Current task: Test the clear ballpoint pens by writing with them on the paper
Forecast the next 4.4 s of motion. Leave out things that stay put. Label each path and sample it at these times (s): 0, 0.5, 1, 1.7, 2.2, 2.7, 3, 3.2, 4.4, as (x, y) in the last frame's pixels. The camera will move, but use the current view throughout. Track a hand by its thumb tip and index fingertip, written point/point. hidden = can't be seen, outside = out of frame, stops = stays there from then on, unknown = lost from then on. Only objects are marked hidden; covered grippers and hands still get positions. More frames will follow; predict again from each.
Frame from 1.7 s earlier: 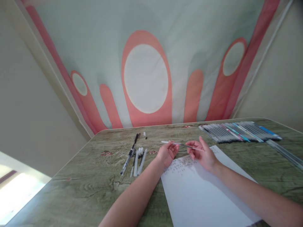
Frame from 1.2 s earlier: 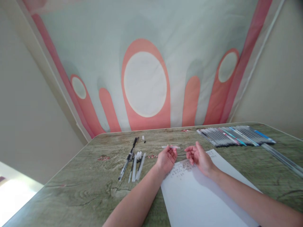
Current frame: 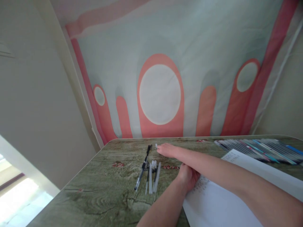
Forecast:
small black pen end cap: (182, 151) (203, 152) (211, 161) (205, 162) stops
right hand: (161, 151)/(161, 153) (205, 153)/(203, 151) (214, 161)/(213, 158) (211, 165)/(207, 162) (212, 165)/(210, 164) (212, 165)/(209, 163) (213, 163)/(211, 168) stops

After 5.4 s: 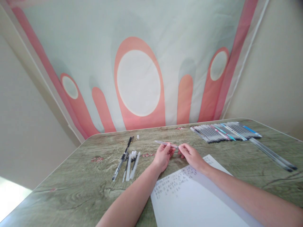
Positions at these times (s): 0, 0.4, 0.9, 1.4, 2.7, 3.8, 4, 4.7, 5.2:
clear ballpoint pen: (167, 144) (167, 144) (167, 144) (168, 144) (168, 144) (205, 133) (204, 135) (204, 141) (203, 142)
small black pen end cap: (178, 147) (178, 147) (179, 147) (181, 148) (180, 148) (222, 134) (219, 132) (212, 135) (211, 136)
white sheet of paper with writing: (196, 197) (196, 197) (196, 197) (196, 197) (196, 197) (202, 194) (195, 184) (188, 178) (188, 179)
left hand: (171, 144)/(170, 144) (171, 144)/(170, 144) (171, 144)/(170, 144) (172, 145)/(172, 145) (172, 145)/(172, 145) (188, 172)/(184, 158) (182, 166)/(179, 153) (177, 159)/(176, 154) unknown
right hand: (180, 147)/(180, 153) (180, 147)/(180, 152) (181, 146)/(180, 152) (182, 145)/(181, 153) (182, 147)/(182, 155) (196, 131)/(193, 131) (194, 135)/(194, 136) (194, 145)/(196, 147) (194, 147)/(197, 149)

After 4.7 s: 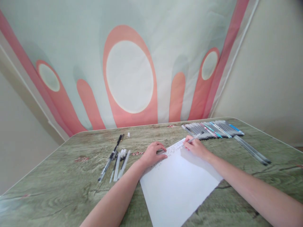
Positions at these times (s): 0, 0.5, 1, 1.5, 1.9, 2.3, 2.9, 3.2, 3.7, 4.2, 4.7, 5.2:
clear ballpoint pen: (194, 139) (193, 140) (193, 140) (193, 138) (188, 142) (187, 145) (187, 145) (187, 145) (187, 145) (185, 143) (182, 142) (180, 143)
small black pen end cap: (201, 134) (201, 135) (201, 135) (203, 134) (198, 143) (198, 146) (198, 146) (198, 146) (199, 145) (199, 145) hidden hidden
white sheet of paper with writing: (178, 176) (177, 177) (177, 177) (177, 177) (184, 180) stops
right hand: (184, 143)/(186, 145) (185, 145)/(187, 147) (185, 146)/(186, 147) (184, 142)/(185, 143) (183, 141)/(178, 140) (183, 142)/(178, 142) (183, 141)/(178, 142) (183, 141)/(178, 142) (183, 141)/(178, 142) (184, 141)/(179, 140) (187, 140)/(182, 140) (186, 141)/(181, 140)

